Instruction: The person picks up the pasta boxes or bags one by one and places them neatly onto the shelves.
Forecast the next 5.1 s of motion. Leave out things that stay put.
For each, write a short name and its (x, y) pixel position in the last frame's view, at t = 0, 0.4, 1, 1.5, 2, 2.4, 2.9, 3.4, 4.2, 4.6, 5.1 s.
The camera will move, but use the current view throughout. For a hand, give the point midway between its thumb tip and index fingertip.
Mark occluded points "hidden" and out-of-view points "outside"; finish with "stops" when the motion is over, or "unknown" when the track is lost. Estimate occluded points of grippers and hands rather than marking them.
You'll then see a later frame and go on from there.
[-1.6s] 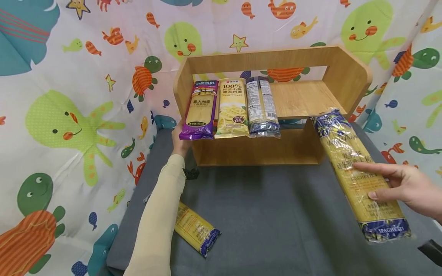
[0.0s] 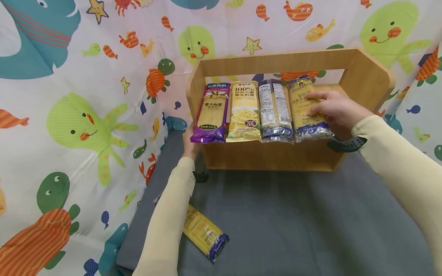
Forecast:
yellow spaghetti bag with blue ends: (195, 225) (195, 225) (195, 225) (195, 225) (195, 225) (195, 225) (195, 225) (194, 225) (193, 229) (200, 235) (221, 241)
right hand: (307, 103) (304, 102) (311, 98) (327, 106) (339, 141) (299, 178) (242, 205) (206, 218) (202, 227) (205, 240) (222, 243)

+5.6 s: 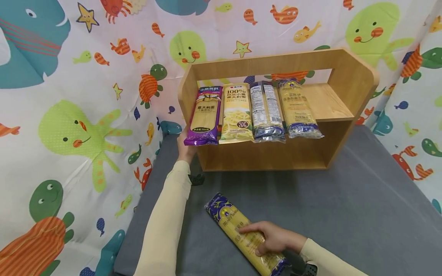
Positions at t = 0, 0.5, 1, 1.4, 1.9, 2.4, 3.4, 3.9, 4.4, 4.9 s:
yellow spaghetti bag with blue ends: (247, 238) (285, 228) (323, 224) (358, 212) (390, 185) (374, 145) (335, 115) (327, 106) stops
right hand: (248, 241) (283, 227) (320, 221) (354, 208) (390, 179) (373, 140) (336, 110) (331, 101) stops

